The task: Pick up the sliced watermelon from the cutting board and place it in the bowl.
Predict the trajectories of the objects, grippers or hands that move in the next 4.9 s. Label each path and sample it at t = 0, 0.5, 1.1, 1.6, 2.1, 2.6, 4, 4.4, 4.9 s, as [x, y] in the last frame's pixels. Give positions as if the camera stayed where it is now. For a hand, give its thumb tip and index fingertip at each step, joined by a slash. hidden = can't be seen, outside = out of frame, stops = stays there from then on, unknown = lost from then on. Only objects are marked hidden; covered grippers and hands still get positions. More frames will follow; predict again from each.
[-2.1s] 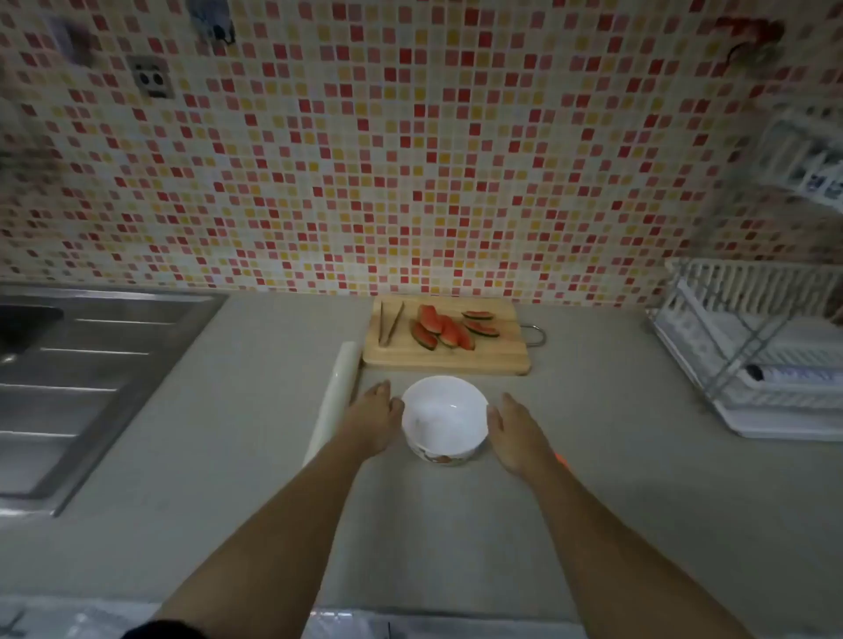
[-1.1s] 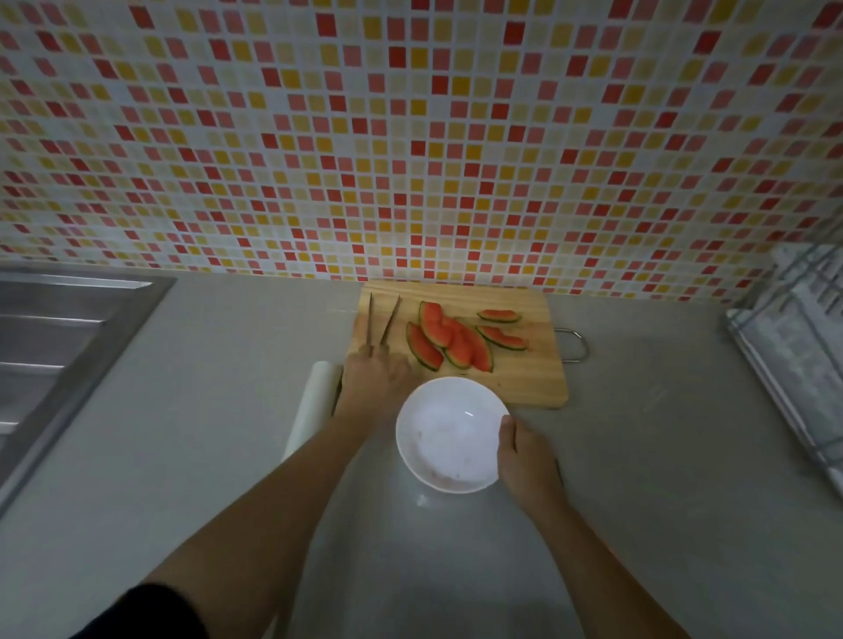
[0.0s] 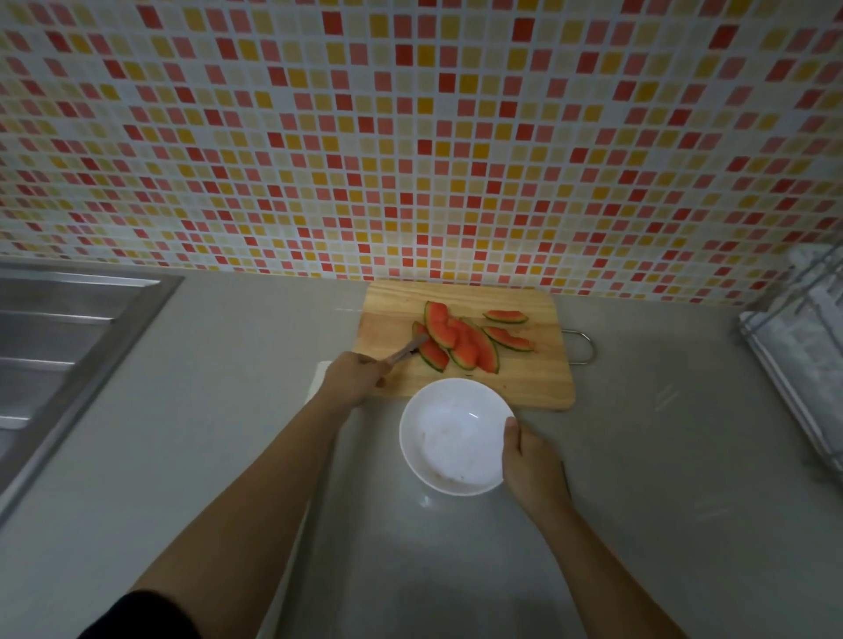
metal tongs: [399, 354] [375, 346] [418, 418] [406, 351] [399, 344] [415, 441] [410, 345] [442, 436] [464, 442]
watermelon slice: [429, 348] [413, 337] [432, 439] stops
watermelon slice: [439, 324] [439, 324] [439, 324] [439, 324] [437, 319] [450, 445] stops
watermelon slice: [462, 344] [462, 344] [462, 344] [462, 344] [462, 344] [462, 344] [444, 330] [468, 444] [470, 447]
left hand: [386, 364]/[386, 379] [356, 353]/[360, 359] [403, 404]/[378, 407] [394, 364]/[396, 373] [380, 357]/[380, 369] [386, 433]/[379, 458] [389, 352]/[391, 363] [430, 424]/[411, 426] [442, 436]/[438, 438]

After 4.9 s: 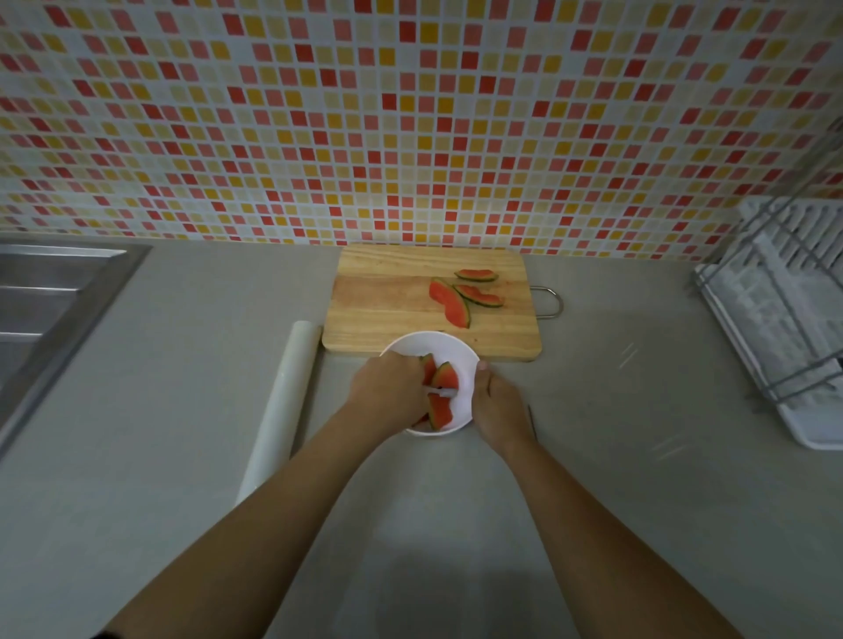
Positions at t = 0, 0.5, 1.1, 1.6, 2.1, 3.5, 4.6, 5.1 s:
metal tongs: [436, 390] [413, 296] [395, 304] [394, 307] [370, 312] [408, 294] [364, 318] [390, 328]
watermelon slice: [450, 302] [450, 302] [421, 289] [417, 287] [411, 300] [413, 291] [386, 295] [428, 299]
left hand: [414, 383]/[411, 386] [411, 298]/[393, 316] [381, 304]/[371, 306] [383, 315]/[372, 332] [359, 312]/[356, 341] [402, 286]/[400, 283] [357, 325]/[350, 330] [364, 350]/[359, 370]

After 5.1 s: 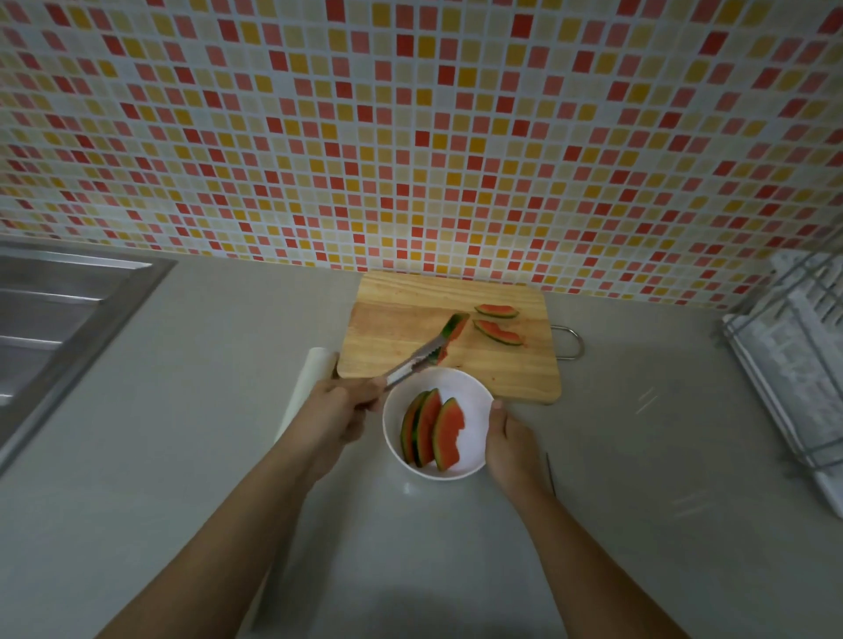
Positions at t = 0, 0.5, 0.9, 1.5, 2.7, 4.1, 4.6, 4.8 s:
metal tongs: [410, 365] [404, 436] [421, 418] [430, 467] [413, 404] [430, 434] [442, 317] [460, 306]
watermelon slice: [449, 336] [444, 424] [453, 449] [453, 441] [458, 434] stops
thin watermelon slice: [498, 333] [498, 333] [498, 333] [498, 333] [498, 333] [468, 442] [464, 450] [464, 450]
left hand: [381, 385]/[376, 407] [386, 431]/[374, 468] [411, 412]/[411, 408] [403, 454]/[424, 415] [391, 399]/[379, 412] [404, 427]/[405, 442] [429, 320]/[427, 305] [447, 310]/[448, 293]

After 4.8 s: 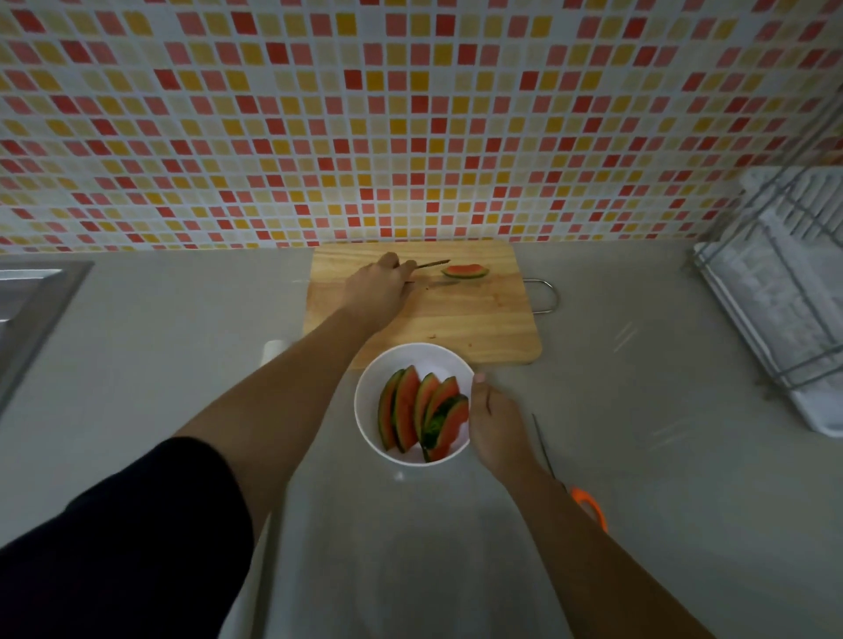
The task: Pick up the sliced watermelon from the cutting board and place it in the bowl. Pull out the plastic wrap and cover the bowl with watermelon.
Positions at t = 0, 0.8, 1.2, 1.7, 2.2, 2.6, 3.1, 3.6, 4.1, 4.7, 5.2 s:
white bowl: [416, 404] [416, 407] [415, 409] [416, 406] [414, 405] [420, 429] [417, 471] stops
metal tongs: [424, 273] [368, 413] [348, 417] [352, 288] [345, 286] [339, 299] stops
roll of plastic wrap: [256, 540] [256, 540] [256, 540] [256, 540] [256, 540] [256, 540] [256, 540] [205, 568] [133, 600] hidden hidden
small watermelon slice: [465, 271] [420, 390] [407, 409] [407, 409] [407, 409] [407, 409] [407, 409] [407, 409] [407, 409] hidden hidden
left hand: [411, 279]/[410, 260] [335, 423]/[339, 459] [330, 401]/[318, 424] [341, 303]/[333, 309] [349, 305]/[329, 304] [355, 385]/[382, 404] [290, 422]/[303, 414] [255, 442]/[260, 463] [254, 408]/[270, 422] [382, 323]/[378, 283] [408, 327]/[397, 294]
right hand: [480, 373]/[459, 408] [481, 371]/[463, 398] [480, 370]/[458, 404] [480, 371]/[459, 407] [477, 373]/[456, 410] [476, 381]/[462, 426] [472, 407]/[461, 444] [482, 387]/[470, 371] [413, 375]/[395, 361] [409, 232]/[409, 226] [433, 238]/[425, 251]

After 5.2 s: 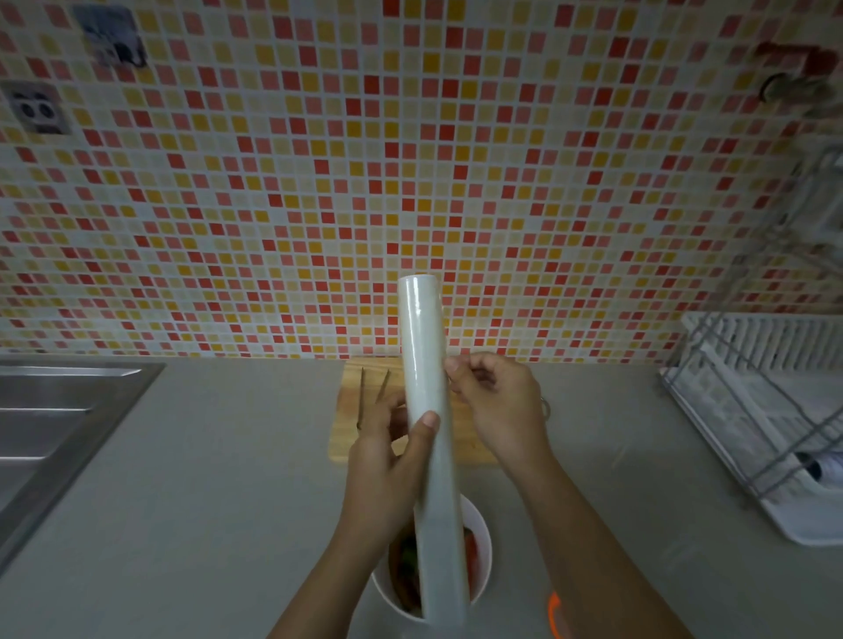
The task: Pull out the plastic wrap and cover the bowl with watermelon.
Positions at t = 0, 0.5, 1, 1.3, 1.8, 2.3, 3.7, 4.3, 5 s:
roll of plastic wrap: [432, 445] [432, 446] [440, 464] [426, 456] [437, 443] [418, 421] [415, 364] [408, 361] [432, 471]
left hand: [431, 412]/[425, 389] [436, 414]/[433, 393] [440, 428]/[442, 405] [432, 421]/[433, 398] [437, 410]/[439, 388] [414, 394]/[417, 372] [404, 351]/[406, 338] [398, 346]/[403, 339] [429, 421]/[442, 447]
right hand: [448, 354]/[443, 362] [463, 328]/[465, 323] [515, 305]/[501, 304] [503, 335]/[476, 343] [508, 321]/[484, 327] [479, 388]/[471, 404] [440, 469]/[445, 475] [457, 486]/[463, 500] [514, 448]/[468, 479]

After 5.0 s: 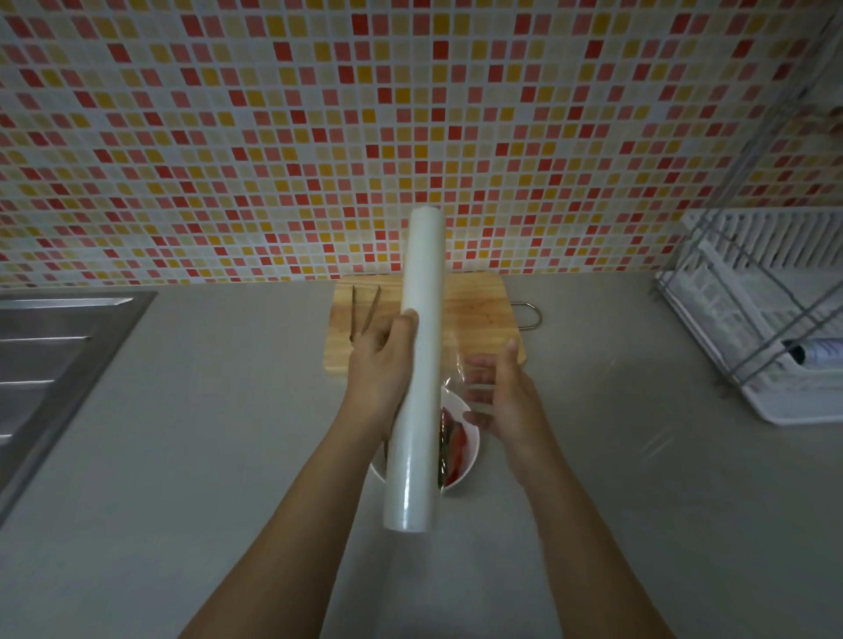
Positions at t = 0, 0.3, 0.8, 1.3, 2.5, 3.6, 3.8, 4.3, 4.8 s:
roll of plastic wrap: [419, 366] [433, 409] [421, 424] [411, 424] [356, 437] [344, 451] stops
left hand: [410, 313]/[425, 339] [428, 355]/[438, 366] [409, 374]/[424, 389] [422, 386]/[415, 391] [363, 393]/[362, 412] [361, 423]/[354, 415] [361, 425]/[353, 415] [361, 417]/[350, 405] [359, 414]/[348, 408]
right hand: [495, 335]/[452, 368] [464, 345]/[453, 378] [480, 368]/[468, 393] [490, 380]/[482, 406] [481, 398]/[458, 410] [514, 408]/[494, 403] [515, 401]/[499, 388] [466, 396]/[457, 418] [480, 400]/[471, 416]

